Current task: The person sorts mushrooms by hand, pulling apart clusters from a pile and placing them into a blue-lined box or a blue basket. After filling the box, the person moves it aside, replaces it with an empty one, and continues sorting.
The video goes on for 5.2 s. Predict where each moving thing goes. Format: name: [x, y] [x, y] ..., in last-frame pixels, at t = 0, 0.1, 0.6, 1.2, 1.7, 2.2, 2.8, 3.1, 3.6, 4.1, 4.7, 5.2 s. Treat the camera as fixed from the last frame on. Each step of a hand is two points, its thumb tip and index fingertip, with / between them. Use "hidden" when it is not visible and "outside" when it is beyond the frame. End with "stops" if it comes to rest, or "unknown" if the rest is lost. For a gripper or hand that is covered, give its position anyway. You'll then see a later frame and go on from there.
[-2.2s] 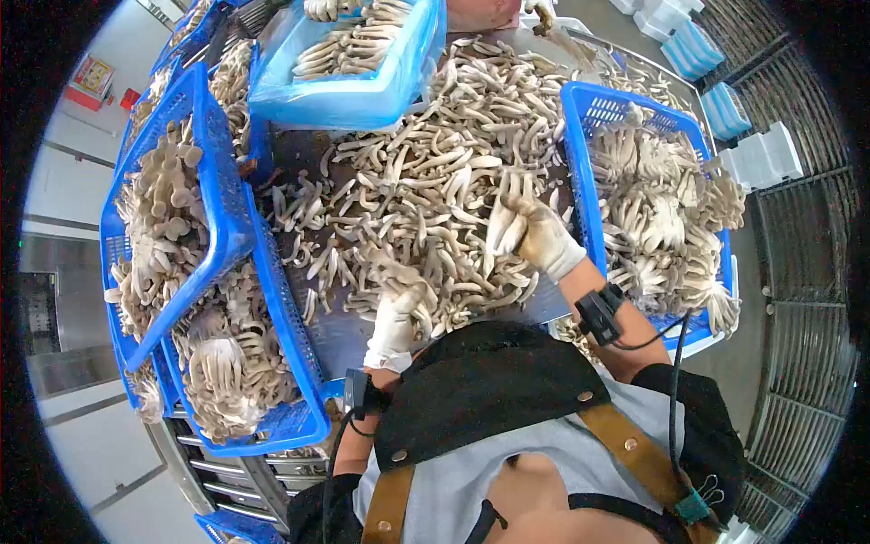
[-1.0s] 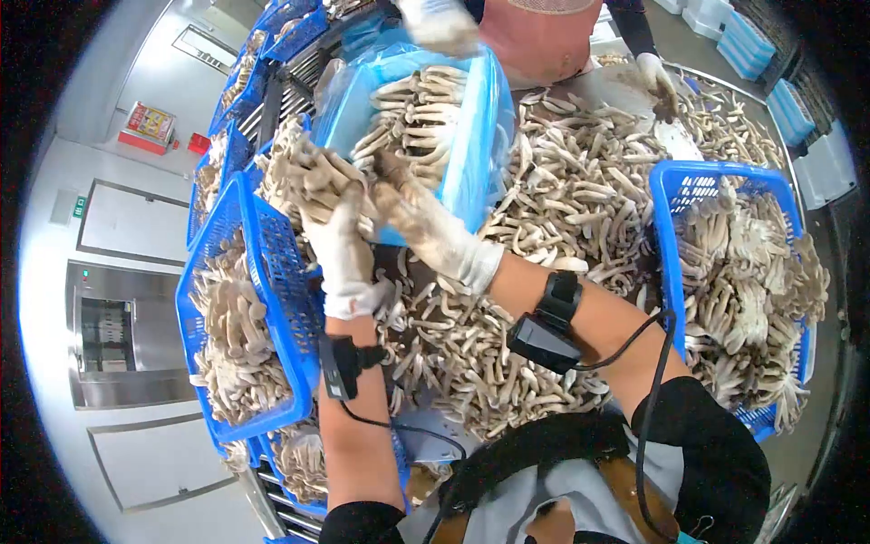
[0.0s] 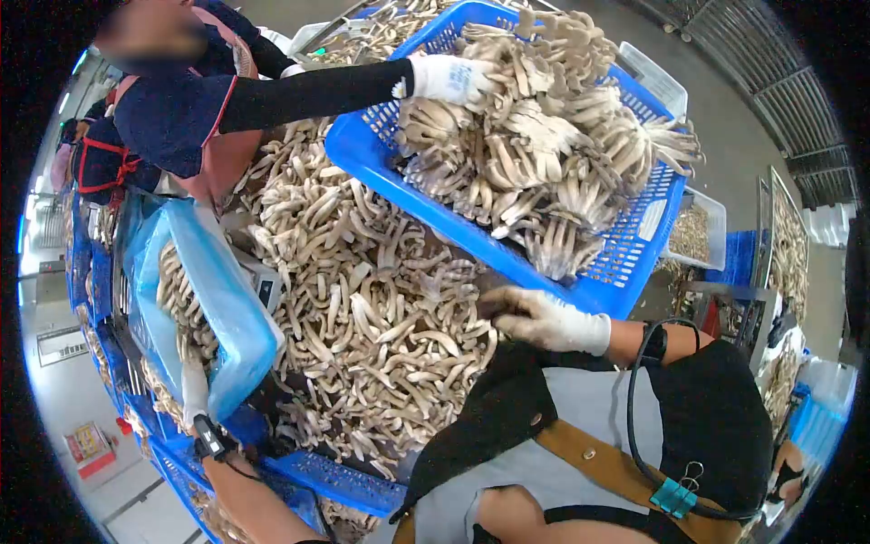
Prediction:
large fan-shaped mushroom cluster: [533, 143] [533, 143] [520, 148] [545, 136] [468, 222] [339, 441] [300, 469] [300, 484] [316, 483] [313, 476] [301, 444] [312, 470]
left hand: [196, 345]/[193, 336] [190, 356]/[183, 346] [332, 400]/[308, 384] [375, 449]/[349, 434] [419, 389]/[406, 335] [352, 474]/[337, 435] [326, 503]/[299, 454] [330, 523]/[294, 469] [307, 480]/[282, 485] [325, 517]/[301, 467] [303, 518]/[288, 476] [330, 490]/[319, 429]
right hand: [499, 321]/[483, 298] [506, 314]/[491, 295] [527, 141]/[534, 120] [567, 147]/[568, 94] [547, 206]/[496, 196] [399, 481]/[335, 461] [323, 491]/[279, 451] [339, 513]/[296, 490] [343, 487]/[318, 460] [359, 500]/[303, 461] [329, 453]/[281, 437] [346, 518]/[306, 519]

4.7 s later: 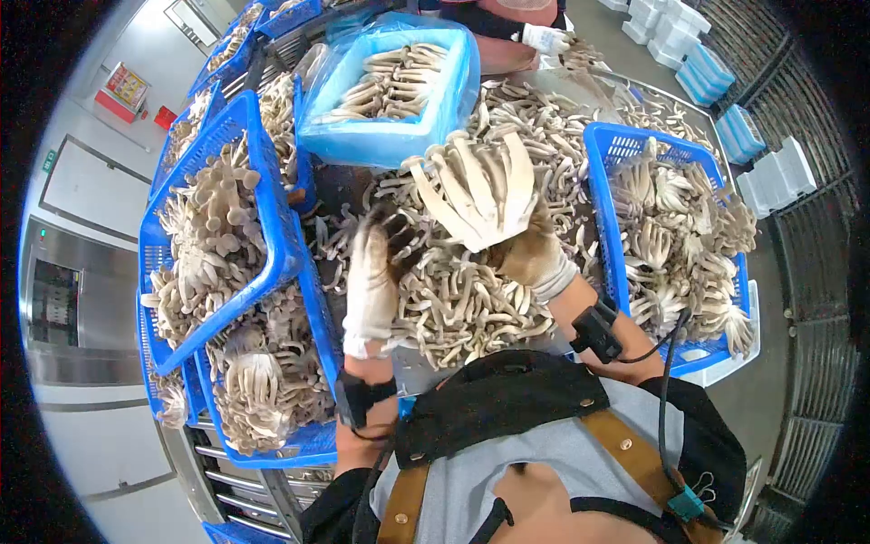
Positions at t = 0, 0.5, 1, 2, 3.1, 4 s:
large fan-shaped mushroom cluster: [476, 188] [404, 226] [393, 216] [364, 196] [374, 213] [405, 104]
left hand: [374, 227]/[386, 205] [371, 262]/[416, 226] [361, 253]/[391, 204] [349, 227]/[368, 189] [364, 233]/[388, 206] [387, 123]/[383, 111]
right hand: [546, 192]/[477, 168] [446, 253]/[437, 206] [427, 275]/[421, 245] [408, 239]/[396, 234] [451, 267]/[439, 201] [418, 131]/[434, 84]

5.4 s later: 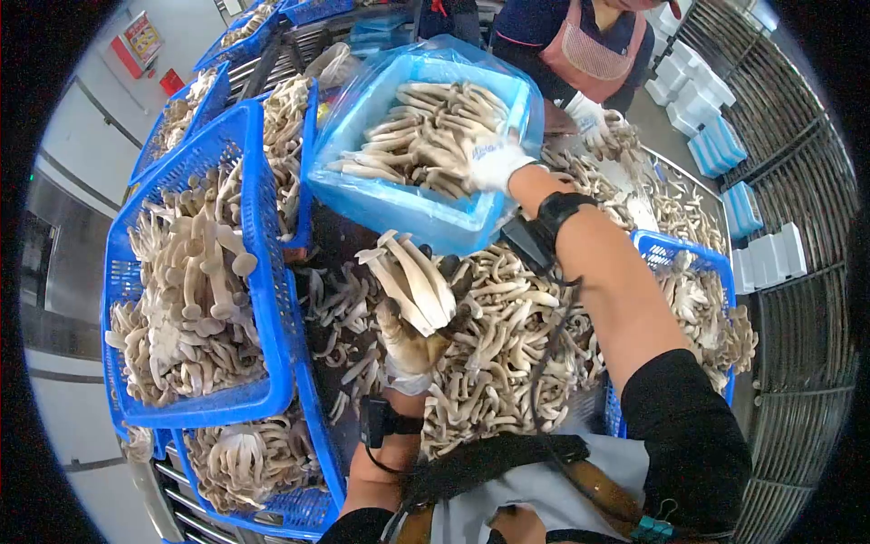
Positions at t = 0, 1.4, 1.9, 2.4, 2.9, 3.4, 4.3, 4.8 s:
large fan-shaped mushroom cluster: [409, 283] [457, 156] hidden hidden hidden hidden hidden hidden
small bunch of long mushrooms: hidden [491, 347] [491, 347] [507, 363] [523, 358] [472, 84] hidden hidden
curved-stem mushroom cluster: hidden hidden hidden hidden hidden hidden [697, 378] [675, 360]
left hand: [382, 309]/[391, 248] [482, 180]/[481, 154] [474, 287]/[465, 255] [516, 396]/[504, 353] [469, 372]/[464, 356] [407, 364]/[395, 343] [569, 388]/[566, 361] [565, 431]/[570, 400]
right hand: [471, 188]/[470, 139] [556, 223]/[552, 201] [601, 383]/[595, 368] [520, 389]/[516, 366] [537, 363]/[526, 353] [475, 87]/[486, 77] [625, 450]/[625, 432] [662, 371]/[666, 352]

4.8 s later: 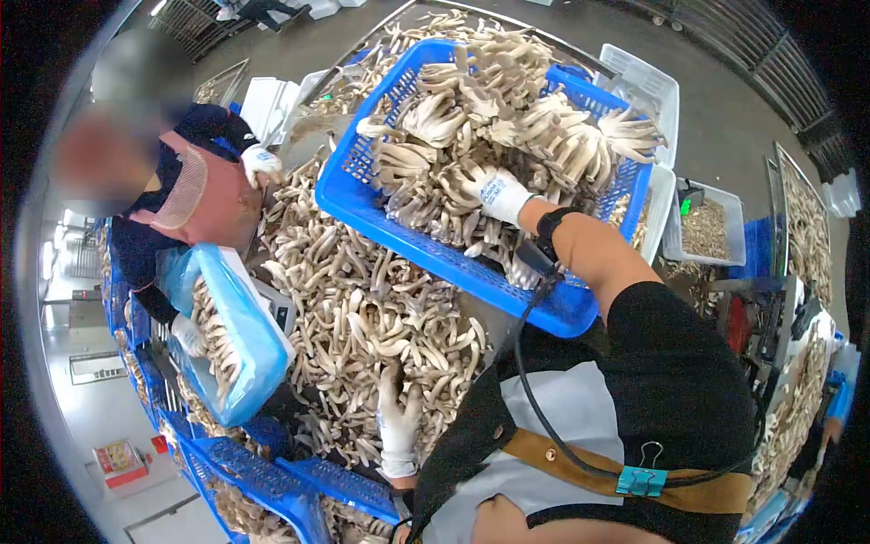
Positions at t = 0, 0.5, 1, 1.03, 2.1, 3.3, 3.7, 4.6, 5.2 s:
curved-stem mushroom cluster: [465, 184] [475, 146] [345, 395] [342, 403] [315, 462] [320, 442] [312, 447] [347, 441] [392, 431]
left hand: [416, 387]/[395, 365] [416, 382]/[396, 360] [349, 404]/[358, 360] [346, 412]/[350, 371] [340, 453]/[326, 434] [341, 442]/[332, 428] [344, 442]/[326, 431] [360, 435]/[349, 417] [385, 421]/[367, 397]
right hand: [486, 193]/[464, 182] [484, 155]/[486, 137] [393, 387]/[362, 351] [391, 386]/[361, 351] [370, 433]/[350, 424] [352, 426]/[340, 408] [333, 449]/[316, 428] [358, 422]/[347, 418] [444, 410]/[435, 412]

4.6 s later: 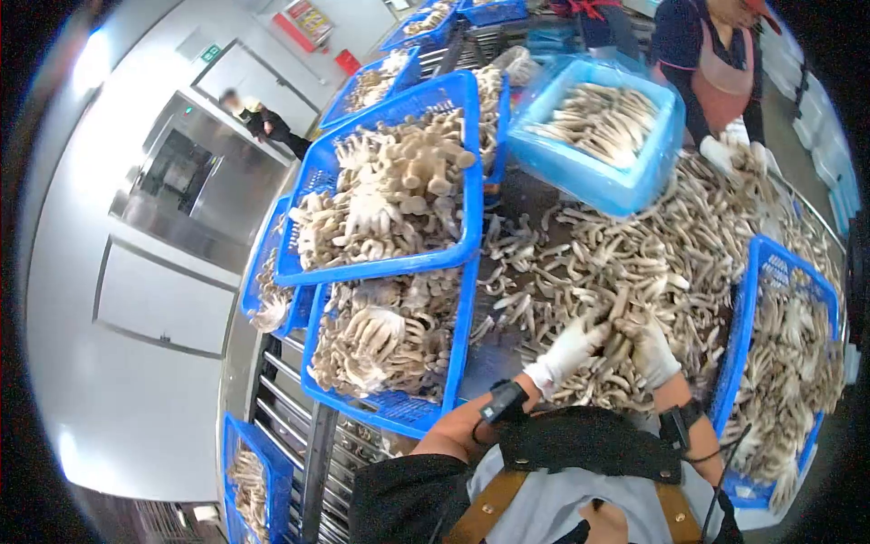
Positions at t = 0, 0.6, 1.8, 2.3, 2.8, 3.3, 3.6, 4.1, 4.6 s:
curved-stem mushroom cluster: [618, 324] [629, 375] [617, 122] hidden hidden hidden hidden hidden hidden
small mushroom cluster: hidden hidden hidden hidden [773, 373] [763, 354] [773, 371] [727, 330] [685, 316]
left hand: [608, 329]/[611, 308] [640, 360]/[639, 328] [560, 252]/[557, 250] [599, 279]/[599, 269] [627, 417]/[654, 406] [639, 379]/[660, 356] [698, 367]/[702, 341] [724, 347]/[725, 341] [688, 346]/[685, 325]
right hand: [620, 324]/[614, 308] [615, 399]/[606, 389] [623, 124]/[626, 120] [696, 216]/[688, 200] [667, 448]/[671, 433] [761, 365]/[759, 371] [766, 378]/[771, 367] [727, 368]/[735, 341] [687, 356]/[692, 332]

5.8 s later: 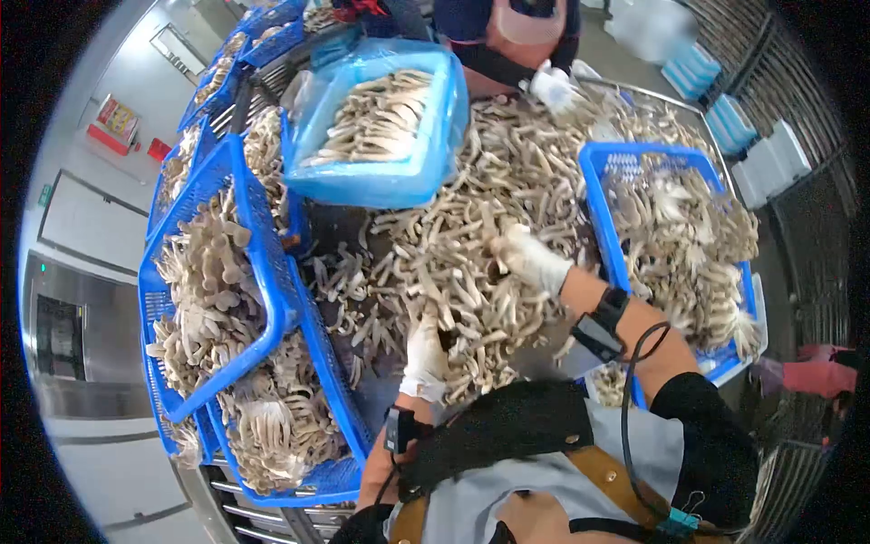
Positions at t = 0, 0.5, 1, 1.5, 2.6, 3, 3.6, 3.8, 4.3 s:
small mushroom cluster: [492, 228] [386, 102] hidden hidden hidden hidden hidden hidden hidden
thick-stemmed mushroom cluster: hidden hidden hidden [650, 334] [653, 304] [514, 245] [391, 239] [388, 235] [374, 232]
left hand: [437, 303]/[439, 292] [414, 301]/[400, 288] [439, 255]/[424, 257] [516, 339]/[525, 294] [613, 315]/[618, 299] [487, 306]/[502, 240] [368, 280]/[369, 228] [370, 275]/[384, 227] [375, 272]/[398, 233]
right hand: [480, 232]/[481, 221] [396, 124]/[394, 115] [551, 348]/[552, 326] [660, 350]/[655, 338] [678, 321]/[665, 300] [535, 318]/[542, 270] [435, 320]/[431, 285] [436, 300]/[437, 268] [432, 312]/[425, 287]

